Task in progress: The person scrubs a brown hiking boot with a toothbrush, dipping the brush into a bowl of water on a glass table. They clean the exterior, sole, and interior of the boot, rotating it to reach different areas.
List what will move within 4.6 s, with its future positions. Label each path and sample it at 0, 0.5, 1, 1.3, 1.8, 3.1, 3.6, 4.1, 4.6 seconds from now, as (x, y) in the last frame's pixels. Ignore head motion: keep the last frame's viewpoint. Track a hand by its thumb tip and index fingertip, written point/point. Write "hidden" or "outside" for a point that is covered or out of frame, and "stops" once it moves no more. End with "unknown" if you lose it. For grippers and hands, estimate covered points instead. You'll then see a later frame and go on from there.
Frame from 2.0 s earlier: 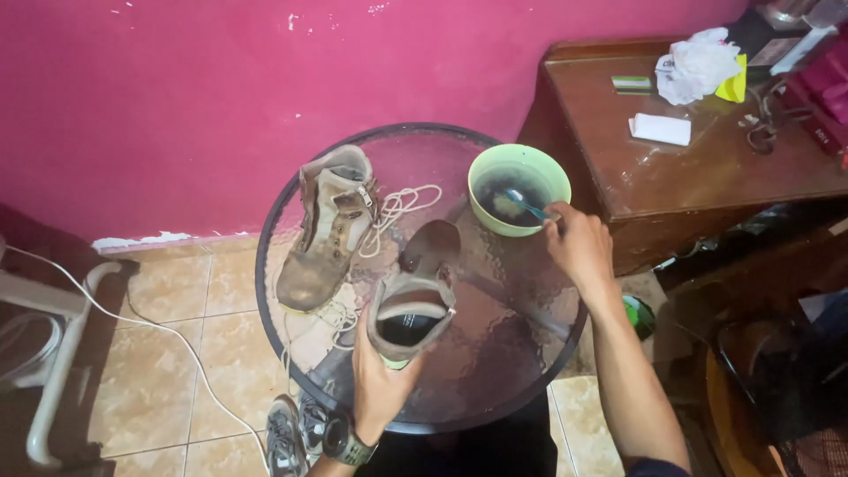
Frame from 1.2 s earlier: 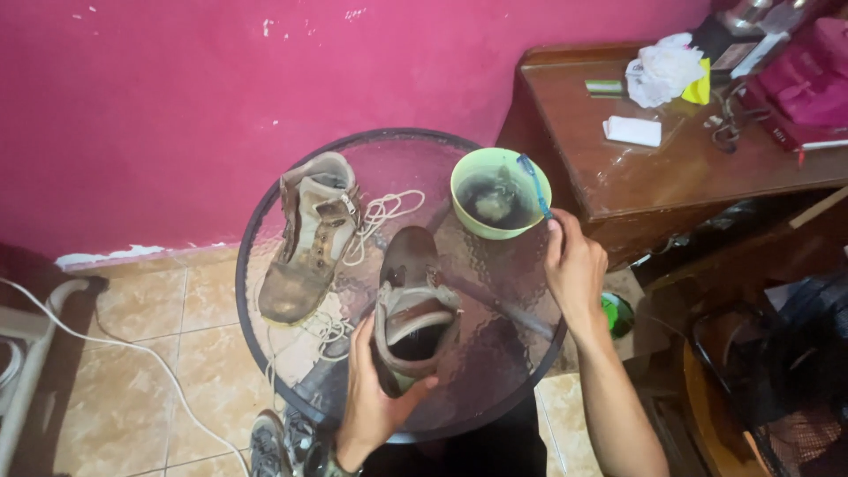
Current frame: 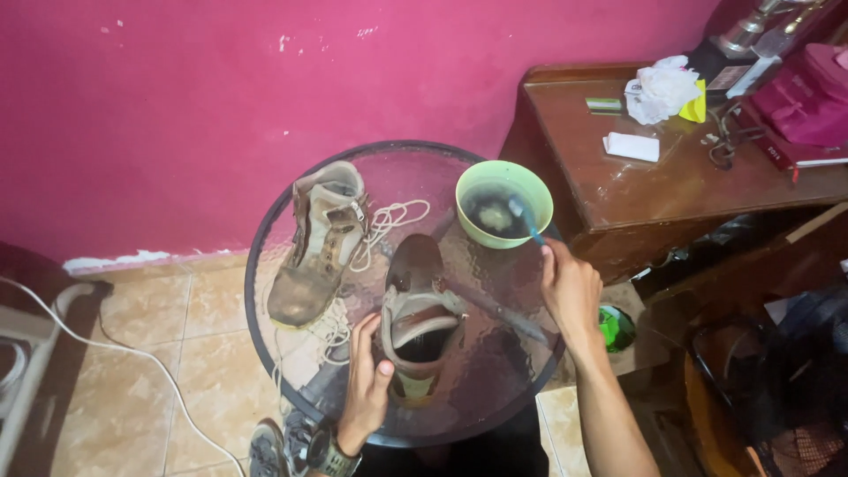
brown hiking boot with pale green heel: (417, 321) (418, 322) (419, 323) (418, 321) (418, 321) (419, 280) (416, 274) (418, 274) (428, 275)
blue toothbrush: (533, 231) (540, 224) (525, 247) (474, 271) (486, 238) (478, 338) (460, 353) (465, 344) (461, 356)
left hand: (384, 363)/(380, 317) (382, 363)/(379, 316) (385, 361)/(383, 318) (390, 360)/(382, 320) (360, 337)/(381, 318) (385, 280)/(427, 272) (378, 280)/(428, 278) (381, 279)/(430, 274) (385, 279)/(433, 278)
right hand: (547, 251)/(546, 243) (553, 251)/(551, 241) (529, 280)/(528, 298) (447, 321)/(478, 329) (459, 289)/(485, 300) (507, 373)/(498, 341) (484, 385)/(481, 381) (490, 379)/(491, 361) (497, 388)/(496, 371)

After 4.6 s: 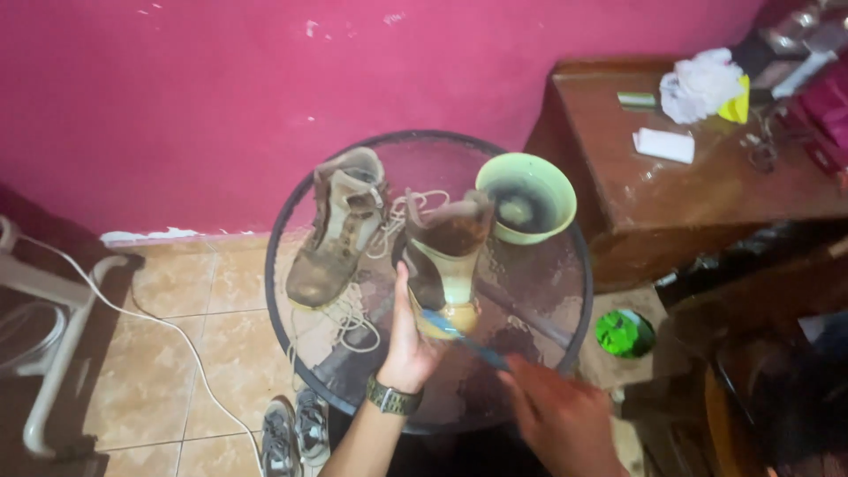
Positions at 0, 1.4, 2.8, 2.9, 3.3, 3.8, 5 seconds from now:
brown hiking boot with pale green heel: (444, 262) (439, 255) (416, 254) (423, 259) (425, 270) (430, 273) (434, 276)
blue toothbrush: (472, 344) (470, 343) (453, 318) (442, 318) (484, 310) (475, 313) (455, 325)
left hand: (401, 263)/(449, 266) (392, 264)/(437, 259) (379, 265)/(437, 271) (381, 265)/(441, 271) (385, 271)/(431, 268) (388, 274)/(433, 266) (390, 275)/(442, 276)
right hand: (505, 379)/(506, 362) (502, 379)/(505, 361) (475, 344)/(475, 331) (472, 342)/(472, 329) (514, 332)/(514, 317) (512, 322)/(510, 302) (486, 328)/(486, 311)

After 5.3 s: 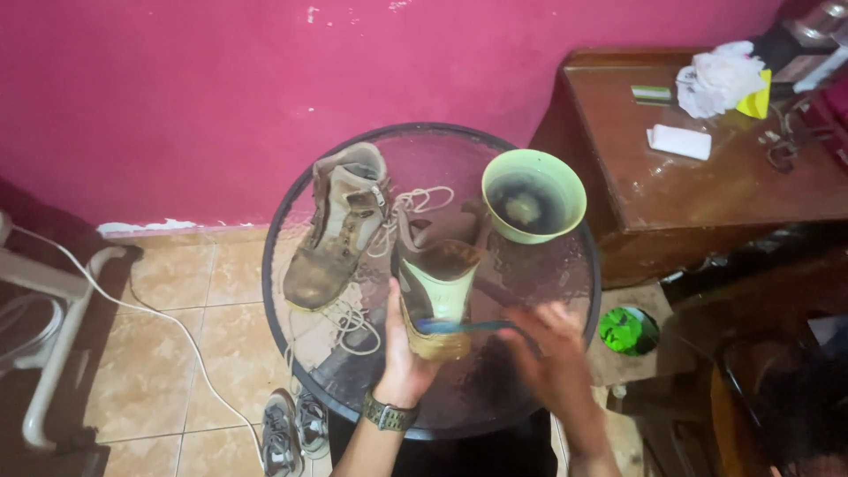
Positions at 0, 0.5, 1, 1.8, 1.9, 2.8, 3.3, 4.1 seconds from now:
blue toothbrush: (472, 326) (474, 328) (504, 317) (486, 336) (486, 336) (468, 359) (483, 361) (488, 357)
right hand: (500, 333)/(502, 316) (500, 333)/(497, 312) (532, 329)/(530, 314) (525, 354)/(522, 350) (524, 354)/(522, 345) (487, 384)/(494, 372) (495, 387)/(499, 378) (489, 386)/(483, 388)

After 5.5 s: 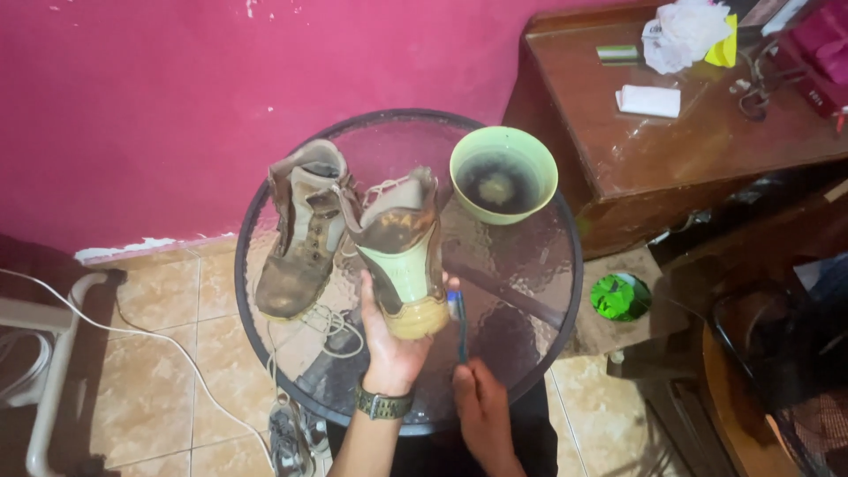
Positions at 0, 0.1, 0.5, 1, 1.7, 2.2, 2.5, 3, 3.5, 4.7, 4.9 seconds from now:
brown hiking boot with pale green heel: (399, 257) (395, 254) (408, 254) (393, 253) (399, 252) (405, 260) (421, 265) (451, 264) (443, 267) (415, 280) (413, 277)
blue toothbrush: (461, 335) (446, 353) (430, 355) (459, 329) (445, 339) (469, 335) (453, 358) (499, 360) (527, 360) (473, 356) (459, 362)
left hand: (363, 268)/(432, 259) (360, 271)/(425, 259) (369, 267)/(430, 257) (358, 265)/(418, 256) (356, 268)/(422, 257) (359, 273)/(426, 265) (375, 277)/(420, 254) (404, 278)/(444, 245) (394, 283)/(444, 252) (365, 284)/(411, 262) (364, 285)/(410, 263)
right hand: (462, 370)/(464, 398) (448, 383)/(454, 399) (438, 374)/(437, 376) (478, 325)/(482, 322) (462, 345)/(469, 337) (480, 356)/(486, 365) (467, 379)/(477, 385) (512, 390)/(520, 386) (539, 387)/(541, 382) (487, 370)/(484, 374) (473, 376)/(475, 384)

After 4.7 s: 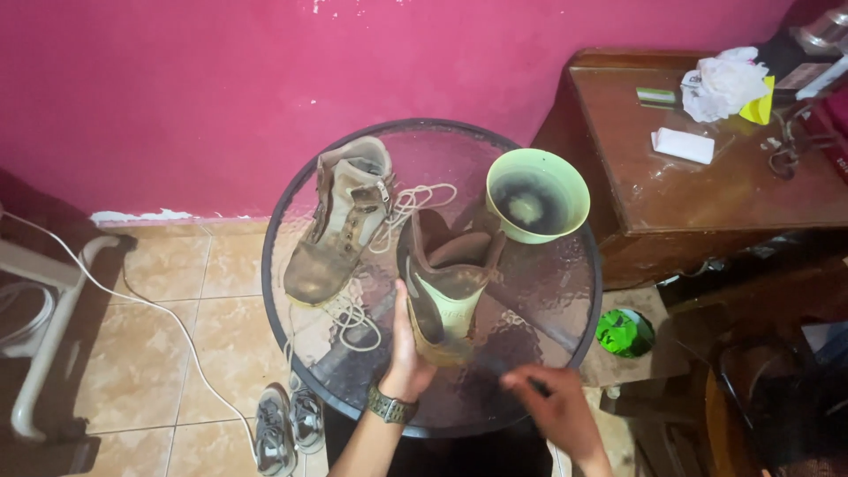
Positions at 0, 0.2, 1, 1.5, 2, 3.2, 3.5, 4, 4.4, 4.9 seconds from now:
brown hiking boot with pale green heel: (447, 285) (443, 282) (432, 284) (430, 284) (437, 286) (471, 281) (469, 281) (470, 283) (465, 282) (456, 284)
blue toothbrush: (493, 367) (479, 371) (510, 321) (487, 323) (492, 331) (524, 342) (535, 323) (544, 320) (504, 356) (501, 341)
left hand: (400, 282)/(444, 267) (397, 282)/(441, 268) (388, 279)/(445, 282) (388, 279)/(443, 286) (392, 280)/(441, 278) (422, 281)/(467, 261) (423, 282)/(461, 268) (424, 282)/(463, 269) (412, 282)/(455, 263) (406, 282)/(440, 265)
right hand: (506, 383)/(502, 386) (492, 387)/(492, 395) (522, 342)/(518, 345) (497, 338)/(495, 349) (504, 346)/(499, 349) (544, 369)/(548, 364) (557, 356)/(557, 348) (564, 349)/(565, 346) (524, 376)/(533, 367) (522, 359)/(531, 355)

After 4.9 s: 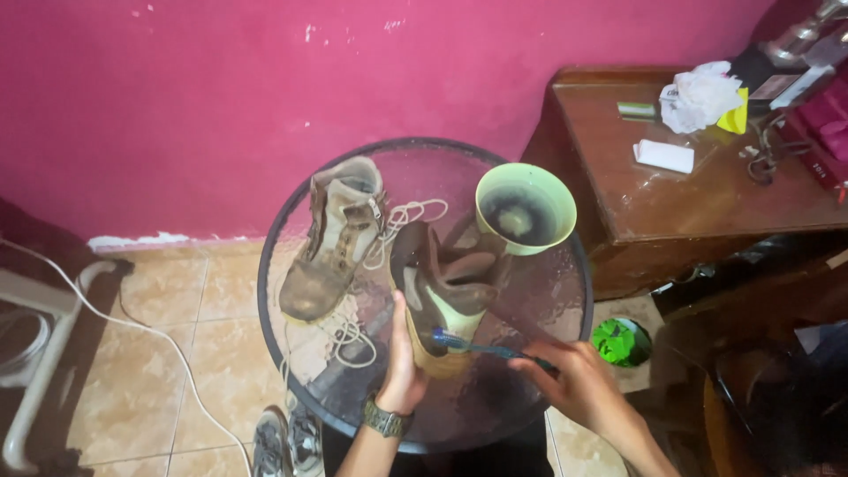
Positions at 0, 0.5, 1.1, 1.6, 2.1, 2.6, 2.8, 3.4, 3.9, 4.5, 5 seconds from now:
brown hiking boot with pale green heel: (445, 295) (434, 297) (430, 299) (423, 299) (415, 299) (409, 311) (404, 309) stops
blue toothbrush: (492, 350) (511, 318) (492, 320) (491, 314) (464, 336) (470, 315) (479, 309) (437, 356) (441, 324) (438, 352) (449, 328)
left hand: (396, 295)/(430, 277) (387, 298)/(424, 282) (381, 297)/(416, 283) (376, 294)/(417, 281) (374, 292)/(415, 284) (370, 301)/(415, 306) (369, 303)/(415, 305) (362, 311)/(407, 312) (362, 309)/(411, 307) (356, 315)/(405, 308) (362, 304)/(408, 307)
right hand: (512, 367)/(521, 363) (524, 343)/(523, 336) (506, 344)/(509, 341) (508, 335)/(506, 329) (485, 343)/(490, 350) (483, 330)/(492, 339) (490, 319)/(503, 331) (459, 352)/(467, 356) (461, 339)/(477, 346) (452, 356)/(466, 363) (466, 333)/(467, 344)

